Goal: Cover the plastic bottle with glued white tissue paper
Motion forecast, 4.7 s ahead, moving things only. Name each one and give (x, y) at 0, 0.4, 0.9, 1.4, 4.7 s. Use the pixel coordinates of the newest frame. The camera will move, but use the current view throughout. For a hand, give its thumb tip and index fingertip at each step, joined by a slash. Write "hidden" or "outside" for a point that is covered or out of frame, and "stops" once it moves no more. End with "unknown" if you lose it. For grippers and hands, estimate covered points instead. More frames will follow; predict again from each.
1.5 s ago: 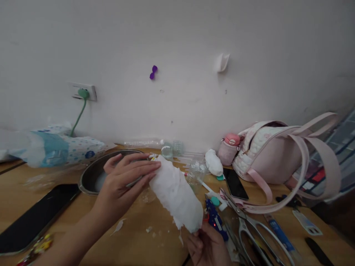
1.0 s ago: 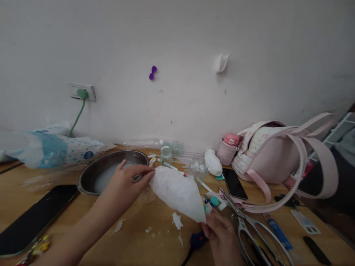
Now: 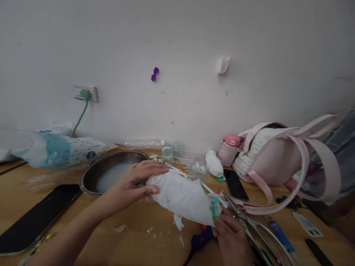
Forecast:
plastic bottle covered in white tissue: (182, 197) (184, 195) (180, 199) (177, 203) (178, 192)
left hand: (158, 186)/(167, 173) (160, 176)/(169, 168) (163, 173)/(164, 178) (162, 169)/(160, 166) (181, 258)/(194, 221)
right hand: (212, 220)/(213, 225) (217, 217)/(217, 210) (211, 218)/(212, 214) (208, 215)/(208, 221) unknown

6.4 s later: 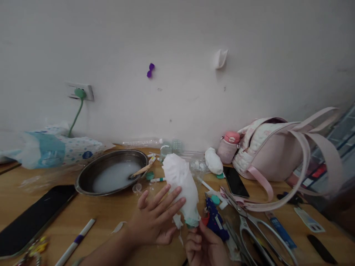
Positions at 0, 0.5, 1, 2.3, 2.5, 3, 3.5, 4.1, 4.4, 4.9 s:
plastic bottle covered in white tissue: (181, 187) (176, 189) (178, 189) (174, 192) (173, 192) (170, 191) (196, 175) (197, 178) (195, 178) (186, 171)
left hand: (176, 224)/(184, 200) (176, 230)/(188, 204) (180, 230)/(189, 203) (181, 239)/(192, 218) (182, 238)/(192, 217) (186, 223)/(196, 210) (174, 188)/(172, 183) (194, 214)/(196, 212) (192, 213)/(194, 216) (185, 204)/(190, 209)
right hand: (200, 221)/(198, 226) (197, 218)/(197, 224) (200, 217)/(198, 231) (197, 219)/(196, 240) (199, 226)/(194, 237) (199, 216)/(196, 223) (215, 208)/(213, 211) (197, 219)/(193, 220) (192, 216)/(189, 219) (184, 226)/(186, 246)

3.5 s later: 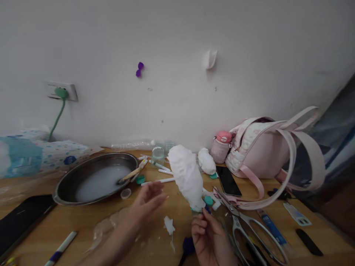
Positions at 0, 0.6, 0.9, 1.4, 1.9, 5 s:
plastic bottle covered in white tissue: (186, 177) (187, 180) (186, 180) (177, 173) (167, 165) hidden
left hand: (164, 192)/(163, 186) (184, 219)/(187, 216) (183, 218)/(185, 221) (174, 208)/(180, 214) (168, 196)/(174, 201) unknown
right hand: (206, 211)/(204, 213) (188, 224)/(184, 225) (182, 221)/(180, 225) (174, 232)/(176, 253) (181, 229)/(179, 238) unknown

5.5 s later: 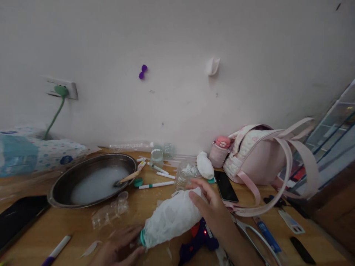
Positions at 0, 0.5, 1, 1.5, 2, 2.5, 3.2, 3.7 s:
plastic bottle covered in white tissue: (174, 216) (174, 219) (174, 223) (175, 219) (177, 224) (176, 213) (177, 220) (174, 223)
right hand: (189, 192)/(188, 181) (200, 190)/(194, 181) (185, 210)/(182, 209) (213, 202)/(208, 200) (206, 205)/(201, 186) (219, 202)/(211, 201) (211, 213)/(204, 211) (202, 219)/(202, 227)

